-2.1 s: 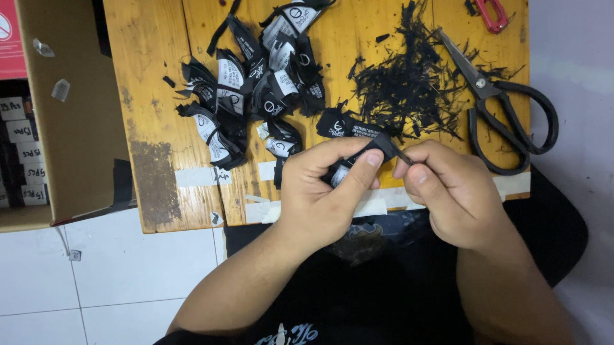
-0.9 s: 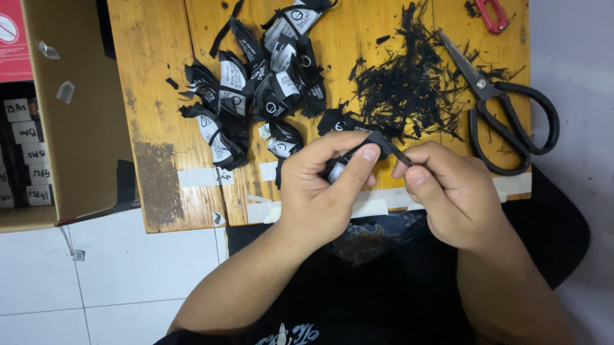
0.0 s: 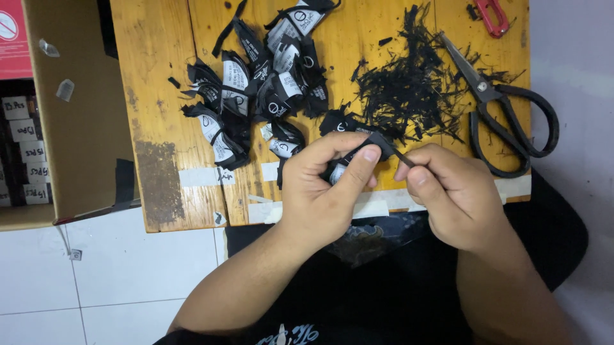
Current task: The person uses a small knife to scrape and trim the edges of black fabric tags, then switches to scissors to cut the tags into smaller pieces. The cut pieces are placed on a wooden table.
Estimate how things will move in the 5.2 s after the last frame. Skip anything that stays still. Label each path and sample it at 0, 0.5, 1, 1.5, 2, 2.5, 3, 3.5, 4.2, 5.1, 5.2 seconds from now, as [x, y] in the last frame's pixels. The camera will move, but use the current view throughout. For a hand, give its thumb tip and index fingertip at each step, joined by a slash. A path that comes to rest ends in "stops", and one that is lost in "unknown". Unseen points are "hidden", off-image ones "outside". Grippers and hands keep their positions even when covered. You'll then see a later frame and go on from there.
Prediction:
bundle of black fabric tags: [357, 154] [361, 158] [362, 158] [362, 159] [363, 160] [366, 163] [364, 161] [365, 163] [370, 165] [392, 159] [397, 158]
small black and white thread snips: [409, 163] [408, 163] [409, 163] [409, 164] [410, 163] [410, 163] [411, 164] [410, 165] [412, 163] [432, 168] [436, 161]
left hand: [374, 154]/[375, 146] [381, 156]/[387, 152] [381, 158]/[388, 150] [382, 157]/[387, 153] [382, 159]/[387, 154] [386, 161]/[393, 153] [382, 159]/[390, 154] [384, 160]/[391, 155] [392, 164]/[400, 159] [371, 163]/[400, 121] [378, 171]/[402, 128]
right hand: [414, 169]/[400, 180] [415, 172]/[400, 180] [414, 171]/[401, 181] [413, 172]/[398, 180] [415, 172]/[399, 177] [415, 170]/[401, 177] [415, 172]/[400, 180] [416, 172]/[402, 179] [417, 170]/[404, 178] [379, 193]/[410, 141] [398, 170]/[411, 159]

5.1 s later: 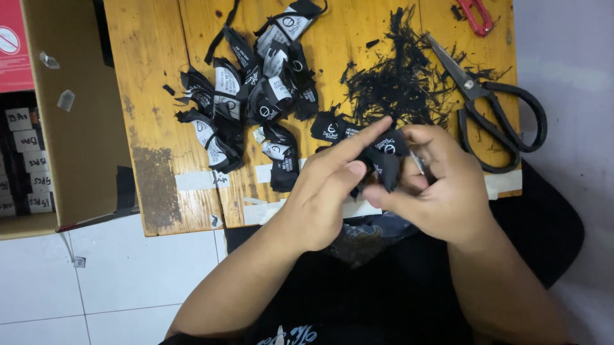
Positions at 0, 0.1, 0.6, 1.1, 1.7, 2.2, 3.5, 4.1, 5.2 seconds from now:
bundle of black fabric tags: [380, 158] [385, 157] [398, 150] [387, 156] [367, 159] [371, 172] [388, 149] [392, 157] [367, 179]
small black and white thread snips: [420, 166] [424, 158] [453, 133] [432, 140] [419, 169] [419, 164] [436, 152] [436, 151] [421, 157]
left hand: [356, 162]/[386, 121] [365, 170]/[388, 127] [368, 159]/[375, 126] [375, 166]/[367, 139] [364, 151]/[344, 118] [376, 165]/[354, 123] [385, 178]/[358, 113] [375, 165]/[349, 115] [322, 163]/[327, 157]
right hand: [370, 192]/[398, 140] [387, 168]/[400, 157] [427, 147]/[436, 157] [415, 164]/[409, 152] [385, 189]/[400, 180] [394, 175]/[398, 169] [406, 151]/[414, 171] [409, 156]/[413, 169] [371, 174]/[415, 172]

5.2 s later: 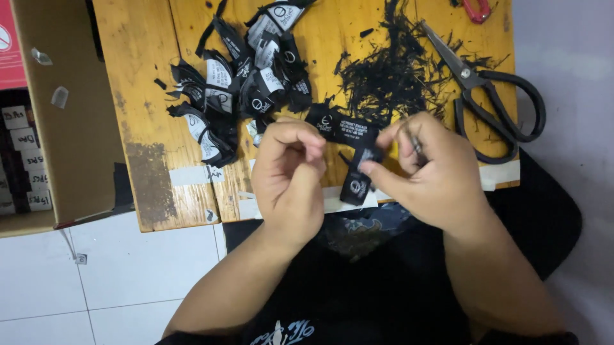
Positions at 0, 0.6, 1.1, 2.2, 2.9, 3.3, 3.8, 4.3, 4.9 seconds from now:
bundle of black fabric tags: [363, 171] [403, 143] [378, 145] [377, 155] [367, 147] [363, 145] [373, 157] [372, 159] [375, 140]
small black and white thread snips: [416, 148] [490, 129] [462, 138] [430, 163] stops
large black scissors: [481, 92] [481, 92] [481, 92] [480, 94] [514, 93] [468, 187] [450, 192] [446, 191] [480, 186]
left hand: [315, 155]/[320, 148] [393, 165]/[398, 147] [383, 152]/[380, 130] [375, 155]/[381, 131] [367, 148]/[371, 122] [368, 147]/[371, 120] [373, 158]/[389, 136] [374, 161]/[391, 136] [370, 149]/[377, 136]
right hand: [367, 165]/[410, 163] [424, 126]/[459, 143] [450, 128]/[430, 142] [488, 130]/[499, 95] [500, 132]/[527, 62] [461, 257]/[455, 160] [449, 243]/[439, 173] [444, 215]/[435, 179] [513, 269]/[456, 166]

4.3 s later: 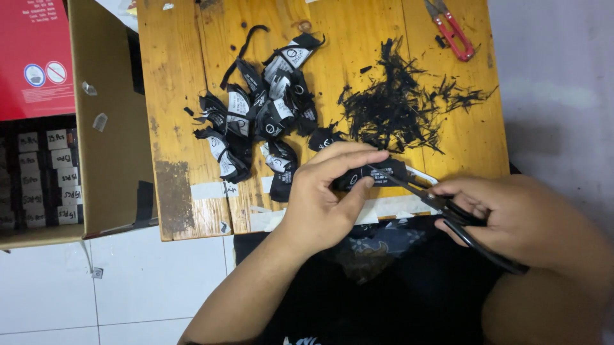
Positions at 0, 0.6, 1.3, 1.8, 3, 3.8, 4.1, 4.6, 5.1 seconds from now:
bundle of black fabric tags: [370, 175] [371, 157] [379, 161] [382, 163] [371, 156] [377, 165] [403, 196] [396, 229] [380, 224]
large black scissors: [442, 208] [470, 201] [455, 215] [452, 216] [474, 116] [466, 114] stops
left hand: [372, 177]/[386, 155] [369, 166]/[374, 155] [367, 188]/[382, 157] [377, 180]/[385, 158] [381, 176]/[373, 149] [386, 186]/[379, 151] [363, 173]/[357, 128] [329, 175]/[326, 143] [280, 196]/[270, 175]
right hand: [443, 232]/[434, 198] [507, 281]/[453, 186] [453, 214]/[450, 227] [462, 252]/[435, 227] [466, 137]/[496, 114] [400, 166]/[394, 153] [425, 209]/[421, 197] [394, 244]/[395, 233] [399, 175]/[414, 159]

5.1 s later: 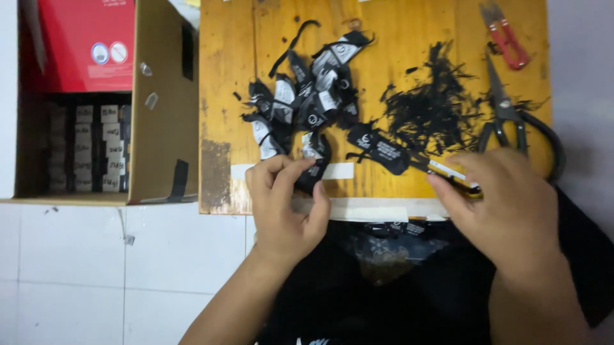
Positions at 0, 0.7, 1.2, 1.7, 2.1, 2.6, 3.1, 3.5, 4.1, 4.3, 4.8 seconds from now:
bundle of black fabric tags: [313, 160] [320, 170] [303, 172] [319, 154] [346, 165] [418, 179] [423, 178] [436, 175] [419, 172] [412, 180] [419, 170]
small black and white thread snips: [449, 174] [454, 169] [371, 178] [380, 175] [453, 145] [484, 195] [497, 185] [512, 174] [503, 164] [488, 169] [510, 147]
left hand: [318, 182]/[312, 161] [321, 181]/[310, 156] [286, 182]/[284, 164] [303, 163]/[298, 150] [348, 172]/[354, 175] [408, 203]/[405, 196] [417, 187]/[431, 169] [435, 198]/[428, 171] [435, 186]/[431, 161] [432, 190]/[432, 166] [432, 181]/[429, 157]
right hand: [434, 177]/[451, 163] [466, 160]/[463, 150] [376, 172]/[368, 148] [372, 167]/[370, 152] [422, 126]/[437, 79] [424, 185]/[435, 146] [428, 182]/[446, 139] [438, 175]/[449, 144] [448, 167]/[446, 150] [434, 174]/[434, 149] [444, 167]/[442, 146]

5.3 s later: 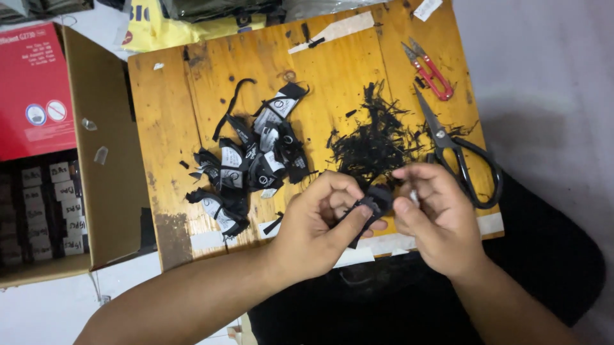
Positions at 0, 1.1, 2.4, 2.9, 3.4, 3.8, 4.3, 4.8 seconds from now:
bundle of black fabric tags: [367, 210] [347, 201] [352, 204] [355, 206] [355, 207] [357, 213] [355, 214] [351, 211]
small black and white thread snips: [413, 196] [396, 208] [401, 207] [393, 214] stops
left hand: [369, 212]/[362, 200] [358, 199]/[365, 196] [363, 202]/[371, 203] [366, 206]/[376, 200] [370, 208]/[377, 206] [371, 211]/[379, 211] [371, 211]/[377, 212] [368, 206]/[376, 207]
right hand: [399, 202]/[397, 176] [406, 218]/[383, 215] [409, 221]/[402, 205] [397, 227]/[397, 216] [394, 225]/[395, 216] [392, 226]/[394, 220] [390, 227]/[394, 219] [395, 229]/[393, 216]

